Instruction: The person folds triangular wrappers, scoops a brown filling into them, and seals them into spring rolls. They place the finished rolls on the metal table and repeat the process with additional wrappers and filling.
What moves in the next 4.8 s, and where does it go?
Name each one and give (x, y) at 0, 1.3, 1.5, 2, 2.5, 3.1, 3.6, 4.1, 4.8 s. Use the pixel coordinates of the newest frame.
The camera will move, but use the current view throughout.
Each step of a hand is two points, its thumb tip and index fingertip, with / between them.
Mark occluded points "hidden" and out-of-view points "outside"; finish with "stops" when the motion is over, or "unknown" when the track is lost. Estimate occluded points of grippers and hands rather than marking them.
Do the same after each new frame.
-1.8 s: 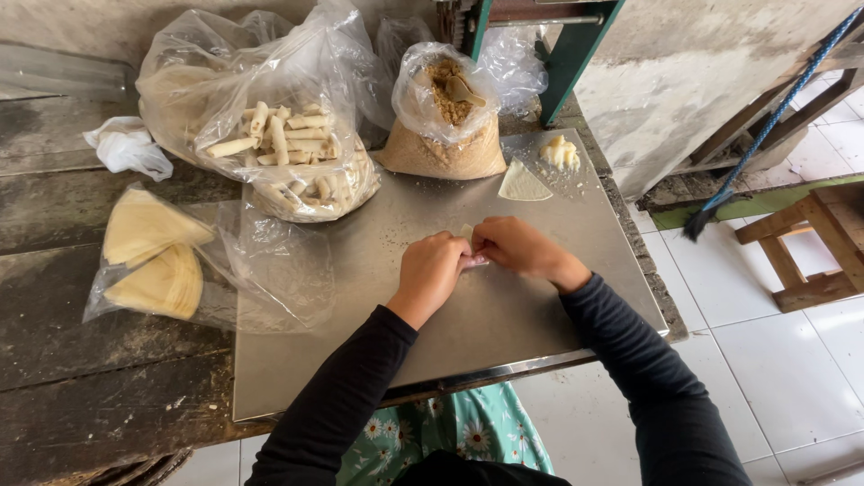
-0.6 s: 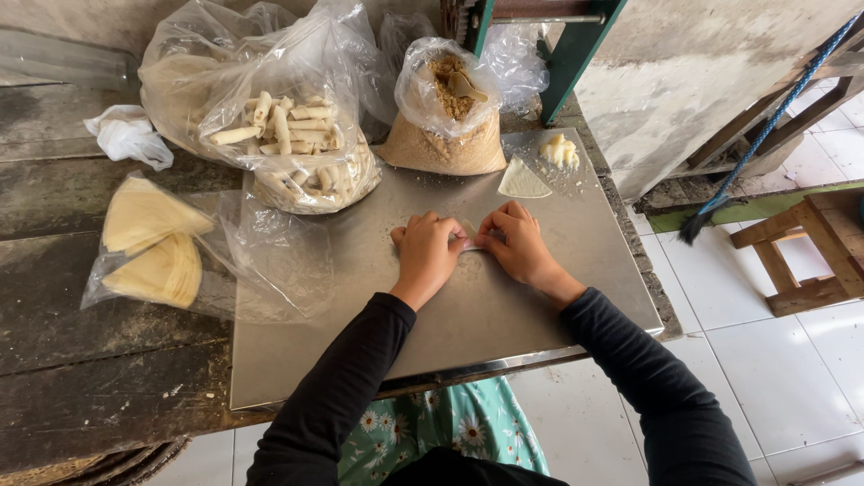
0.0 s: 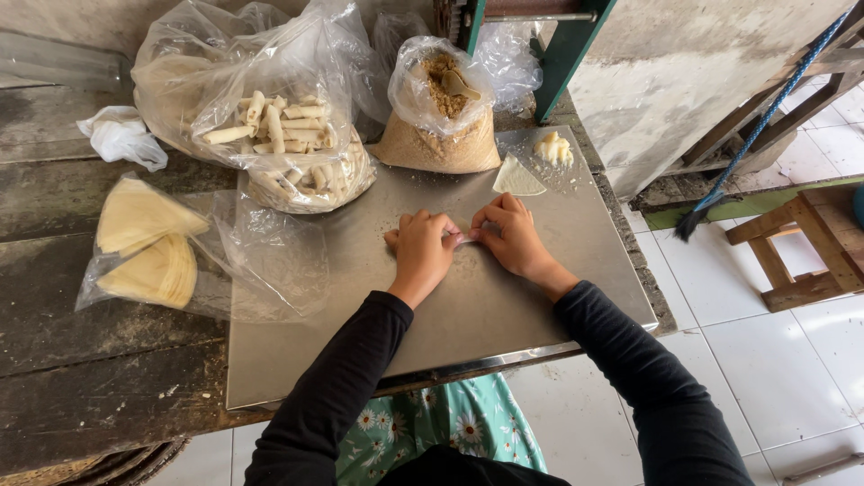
small pale spring roll: (466, 236) (467, 189) (416, 133) (253, 107) stops
triangular spring roll wrapper: (517, 178) (517, 178) (517, 178) (504, 179) (480, 187) (462, 224) stops
small plastic spoon: (456, 84) (456, 84) (456, 84) (456, 84) (456, 84) (456, 84) (444, 74) (470, 71) (488, 211)
left hand: (459, 235)/(454, 238) (463, 190)/(450, 194) (409, 144)/(391, 150) (448, 176)/(436, 162) (447, 218)/(440, 205) (444, 232)/(424, 226) (443, 226)/(437, 220) (435, 227)/(435, 220) (435, 229)/(435, 220)
right hand: (473, 235)/(476, 227) (496, 188)/(504, 180) (512, 167)/(512, 168) (503, 175)/(503, 175) (491, 184)/(485, 178) (481, 112)/(496, 93) (453, 66)/(455, 60) (512, 48)/(499, 54) (528, 195)/(515, 199)

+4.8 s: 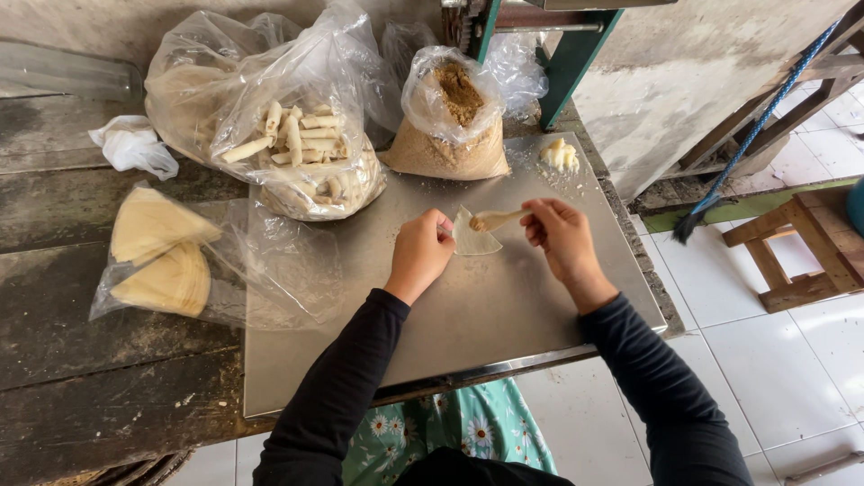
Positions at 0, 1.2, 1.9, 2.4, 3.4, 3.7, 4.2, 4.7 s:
small plastic spoon: (498, 219) (510, 111) (460, 102) stops
left hand: (448, 237)/(447, 228) (450, 235)/(451, 228) (466, 238)/(460, 231) (464, 239)/(462, 233) (466, 237)/(459, 235) (465, 245)/(457, 242) (465, 230)/(460, 230) (460, 225)/(458, 228)
right hand: (538, 203)/(525, 206) (552, 126)/(542, 123) (496, 248)/(506, 243) (479, 246)/(481, 230) (469, 237)/(482, 228) (478, 245)/(481, 237) (475, 233)/(477, 229) (473, 227)/(477, 223)

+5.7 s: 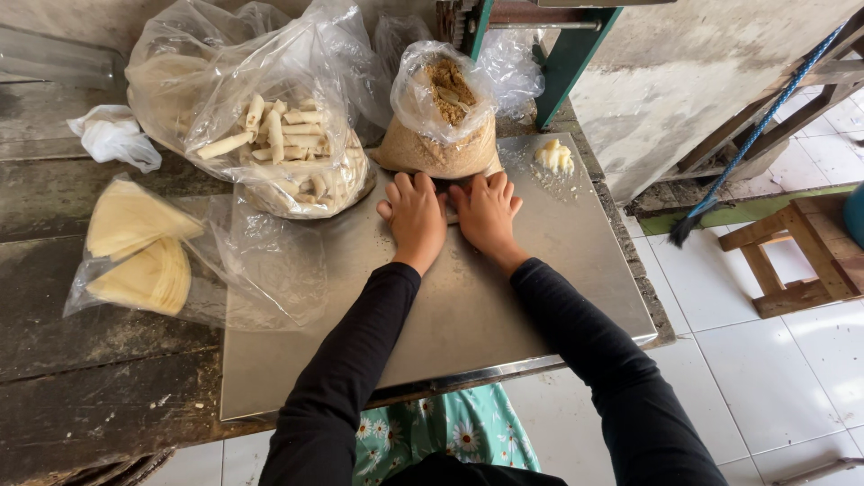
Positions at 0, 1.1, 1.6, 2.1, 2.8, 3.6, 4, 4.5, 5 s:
clear plastic bag of triangular wrappers: (166, 252) (166, 252) (166, 252) (109, 247) (148, 249) (186, 254) (175, 253) stops
small stack of triangular wrappers: hidden hidden hidden hidden (105, 279) (239, 306) (466, 201) (550, 216) (647, 232)
left hand: (441, 195)/(431, 191) (318, 130)/(302, 137) (214, 213)/(156, 207) (230, 280)/(220, 264) (142, 302)/(120, 291) (148, 298)/(132, 282) (164, 287)/(143, 274) (438, 269)/(436, 245) (463, 256)/(468, 239)
right hand: (455, 190)/(470, 191) (489, 171)/(496, 175) (478, 183)/(484, 180) (236, 292)/(198, 266) (140, 298)/(126, 295) (262, 283)/(250, 283) (480, 206)/(480, 200) (414, 296)/(402, 269) (654, 209)/(655, 196)

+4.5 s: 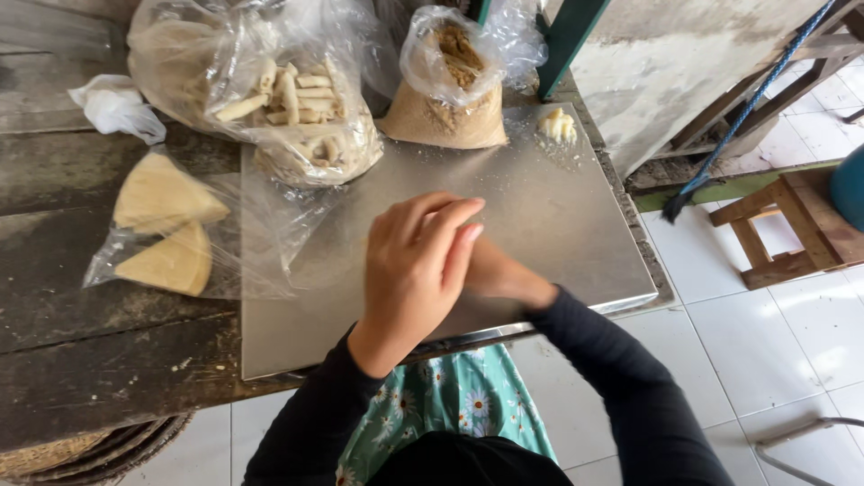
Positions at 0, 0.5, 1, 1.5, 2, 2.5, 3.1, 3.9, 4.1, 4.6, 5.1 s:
small stack of triangular wrappers: (561, 185) (656, 199) (467, 174) (442, 182) (445, 197) (450, 202) (449, 198) (447, 188) (447, 186) (444, 185) (452, 199)
thin triangular wrapper: hidden hidden hidden hidden (445, 174) (568, 115) (531, 134) (538, 131) stops
thin triangular wrapper: hidden hidden hidden hidden hidden hidden hidden hidden hidden (453, 185) (545, 128)
left hand: (471, 227)/(470, 202) (485, 220)/(489, 204) (429, 172)/(465, 192) (427, 178)/(451, 176) (436, 198)/(444, 186) (436, 202)/(445, 191) (435, 199)/(445, 186) (448, 215)/(454, 185) (448, 215)/(453, 182) (446, 205)/(451, 184) (436, 198)/(446, 186)
right hand: (432, 264)/(419, 238) (664, 176)/(665, 163) (468, 185)/(467, 159) (446, 199)/(441, 192) (448, 197)/(447, 193) (555, 127)/(553, 121) (532, 159)/(528, 154) (456, 217)/(453, 201) (457, 212)/(452, 201) (454, 212)/(452, 199) (560, 122)/(555, 119)

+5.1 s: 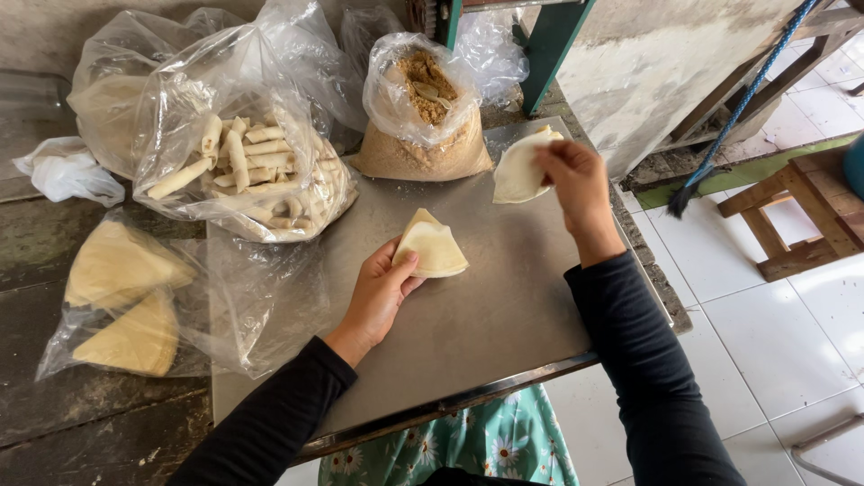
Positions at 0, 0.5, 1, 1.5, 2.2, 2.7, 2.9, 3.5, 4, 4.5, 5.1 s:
thin triangular wrapper: (524, 165) (511, 176) (511, 176) (517, 190) stops
thin triangular wrapper: hidden hidden hidden hidden (428, 255) (535, 147) (517, 176) (516, 181) (522, 191) stops
left hand: (413, 252)/(423, 233) (411, 251)/(422, 233) (414, 251)/(424, 234) (428, 270)/(427, 231) (426, 260)/(430, 234) (420, 253)/(431, 238) (417, 256)/(429, 239) (422, 256)/(432, 238) (431, 271)/(429, 228) (433, 271)/(428, 231) (423, 263)/(419, 226)
right hand: (540, 154)/(535, 150) (521, 192)/(516, 185) (519, 196)/(514, 190) (462, 247)/(461, 223) (436, 267)/(432, 256) (541, 162)/(533, 154) (527, 188)/(519, 181) (527, 199)/(521, 195) (459, 262)/(454, 236) (440, 268)/(434, 261) (450, 267)/(443, 253)

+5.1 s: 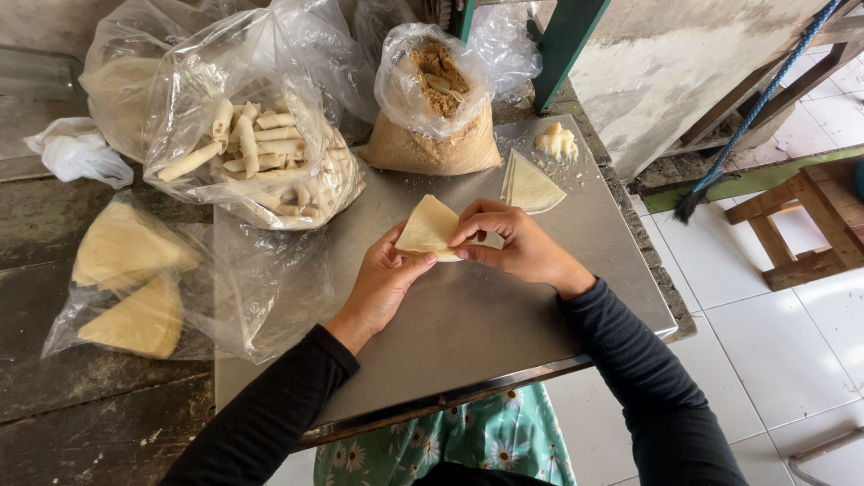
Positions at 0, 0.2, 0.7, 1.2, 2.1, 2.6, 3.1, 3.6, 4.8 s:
small stack of triangular wrappers: (431, 231) (430, 228) (429, 228) (428, 228) (438, 245) (438, 248) (440, 248) (442, 247) (451, 247)
thin triangular wrapper: hidden hidden hidden hidden (440, 254) (575, 136) (545, 168) (549, 192) (549, 192)
right hand: (459, 260)/(452, 246) (455, 268)/(450, 252) (449, 253)/(449, 246) (449, 252)/(448, 246) (439, 272)/(439, 242) (563, 158)/(562, 151) (544, 199)/(538, 195) (531, 216)/(530, 199) (537, 177)/(527, 172)

